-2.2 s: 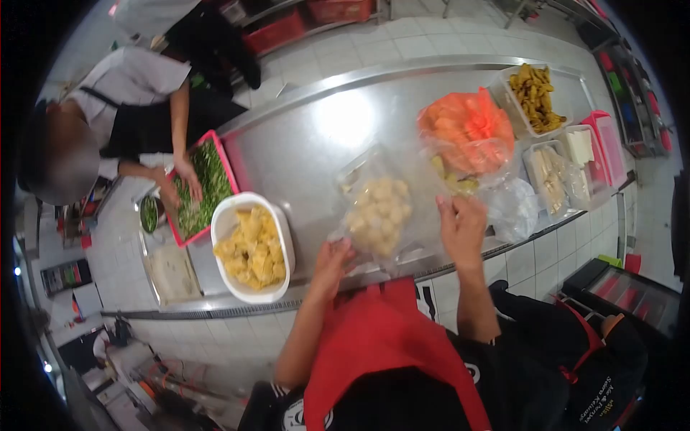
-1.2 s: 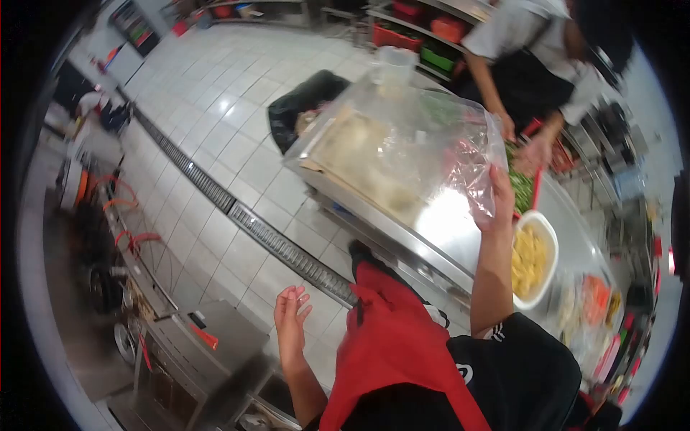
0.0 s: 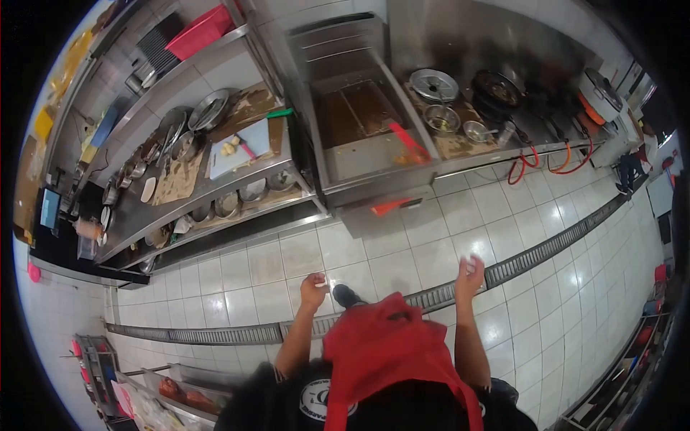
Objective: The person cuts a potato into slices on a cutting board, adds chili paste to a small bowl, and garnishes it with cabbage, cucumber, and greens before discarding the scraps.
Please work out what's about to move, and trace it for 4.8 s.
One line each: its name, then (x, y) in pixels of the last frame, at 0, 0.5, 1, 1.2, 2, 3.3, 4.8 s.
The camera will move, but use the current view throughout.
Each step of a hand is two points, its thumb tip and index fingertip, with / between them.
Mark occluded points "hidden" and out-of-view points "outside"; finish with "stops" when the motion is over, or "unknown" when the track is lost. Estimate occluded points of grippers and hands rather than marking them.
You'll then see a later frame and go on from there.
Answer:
left hand: (326, 280)/(322, 274) (253, 205)/(246, 204) (232, 144)/(226, 139) (227, 147)/(224, 143) (220, 141)/(224, 142) (222, 163)/(222, 152) (221, 163)/(223, 155)
right hand: (462, 259)/(471, 256) (383, 141)/(396, 142) (271, 127)/(276, 121) (226, 149)/(226, 140) (220, 144)/(222, 136) (233, 149)/(238, 147) unknown

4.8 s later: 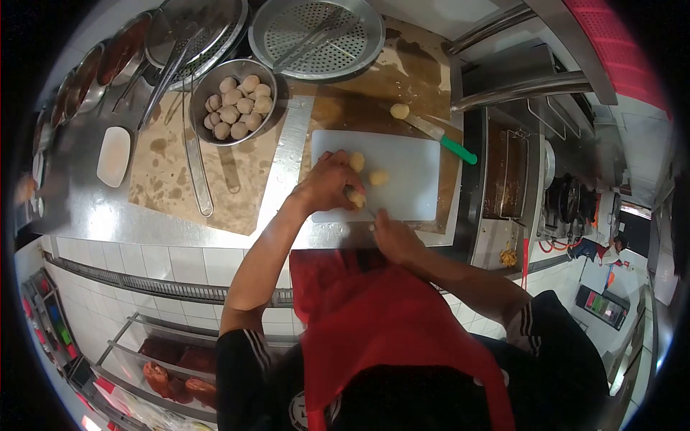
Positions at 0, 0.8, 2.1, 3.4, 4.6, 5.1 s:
pink-handled knife: hidden (388, 221) (423, 206) (414, 208) (465, 259) (459, 256)
small peeled potato: (400, 111) (400, 111) (400, 111) (400, 111) hidden (404, 138)
small peeled potato: (378, 177) (378, 177) (383, 192) hidden hidden hidden
small peeled potato: (357, 161) (357, 161) hidden (390, 197) hidden hidden
left hand: (351, 209)/(359, 191) (362, 209)/(363, 187) (382, 205)/(393, 189) (389, 209)/(398, 197) (405, 116)/(400, 106) (404, 146)/(413, 126)

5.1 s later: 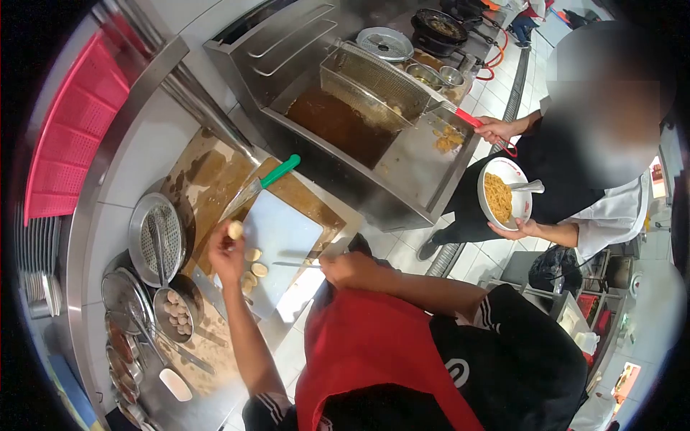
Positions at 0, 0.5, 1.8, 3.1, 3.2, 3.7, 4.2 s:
pink-handled knife: (300, 265) (309, 241) (290, 261) (303, 259) (306, 259) (288, 251) (281, 238)
small peeled potato: (235, 230) (280, 265) (277, 265) (277, 262) (273, 259) (262, 236) (262, 236)
left hand: (238, 235)/(226, 221) (288, 270)/(274, 256) (285, 275)/(276, 259) (287, 269)/(282, 261) (285, 266)/(279, 256) (231, 255)/(221, 256) (247, 266)/(234, 258)
right hand: (328, 271)/(331, 264) (333, 249)/(337, 243) (310, 259)/(311, 257) (324, 261)/(324, 256) (333, 262)/(334, 256) (313, 253)/(314, 247) (301, 242)/(307, 237)

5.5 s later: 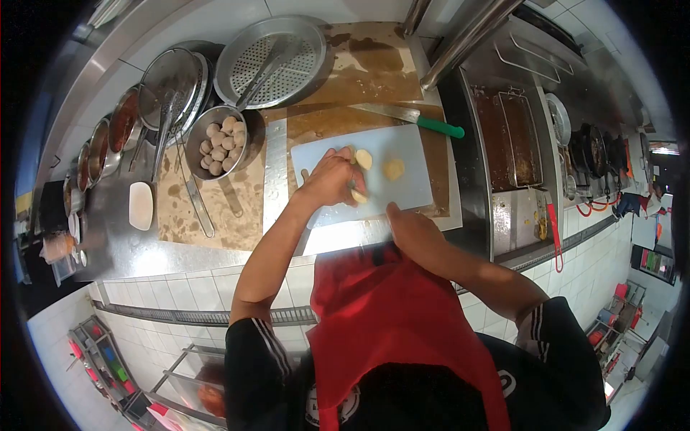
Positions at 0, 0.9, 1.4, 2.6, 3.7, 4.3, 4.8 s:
pink-handled knife: (379, 204) (375, 200) (377, 207) (418, 214) (391, 188) stops
left hand: (352, 208)/(361, 191) (351, 207)/(361, 190) (361, 215)/(370, 199) (377, 203)/(376, 175) (364, 195)/(375, 181) (364, 195)/(374, 179) (376, 196)/(383, 185)
right hand: (396, 222)/(398, 216) (385, 215)/(388, 212) (389, 220)/(392, 217) (434, 237)/(439, 234) (415, 208)/(414, 206) (408, 207)/(407, 200) (404, 205)/(403, 199)

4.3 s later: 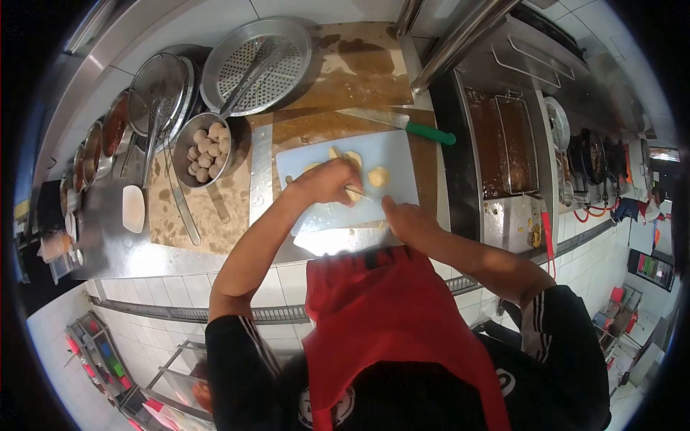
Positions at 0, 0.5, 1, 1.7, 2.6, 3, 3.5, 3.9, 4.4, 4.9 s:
pink-handled knife: (369, 197) (373, 195) (406, 219) (419, 195) (412, 190) (410, 191) (409, 193) (405, 193) (402, 193) (399, 193)
small peeled potato: (378, 176) (378, 176) (378, 176) (385, 177) (388, 184) stops
left hand: (348, 204)/(359, 188) (359, 205)/(367, 195) (365, 200)/(372, 179) (383, 192)/(395, 172) (383, 196)/(406, 167) (382, 194)/(410, 169) (381, 194)/(407, 174) (379, 194)/(404, 175) (379, 195)/(404, 176) (389, 198)/(396, 187)
right hand: (393, 216)/(392, 208) (389, 214)/(389, 207) (424, 240)/(429, 232) (436, 217)/(441, 216) (433, 209)/(434, 206) (431, 211)/(433, 207) (428, 213)/(431, 209) (421, 213)/(424, 210) (412, 206)/(414, 203) (411, 211)/(413, 205)

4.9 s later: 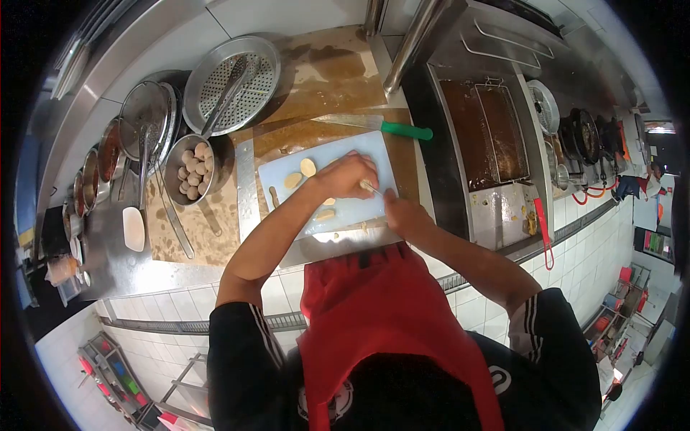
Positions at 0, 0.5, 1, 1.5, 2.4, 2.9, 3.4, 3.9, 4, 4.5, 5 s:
pink-handled knife: (378, 193) (396, 206) (378, 200) (376, 200) (352, 201) (355, 215) (343, 213) (341, 212) (341, 211) (345, 211) (340, 230)
left hand: (368, 199)/(373, 188) (355, 193)/(367, 163) (321, 178)/(321, 150) (328, 180)/(342, 161) (325, 197)/(317, 183) (327, 224)/(328, 199) (324, 219)/(328, 203) (322, 218)/(328, 203) (323, 218)/(328, 203) (330, 219)/(332, 210) (315, 180)/(320, 157)
right hand: (392, 210)/(394, 204) (416, 226)/(422, 223) (394, 225)/(400, 221) (390, 229)/(396, 224) (369, 222)/(377, 220) (379, 234)/(386, 230) (364, 228)/(371, 225) (366, 226)/(368, 222) (365, 225)/(366, 220) (368, 226)/(369, 221) (367, 243)/(371, 240)

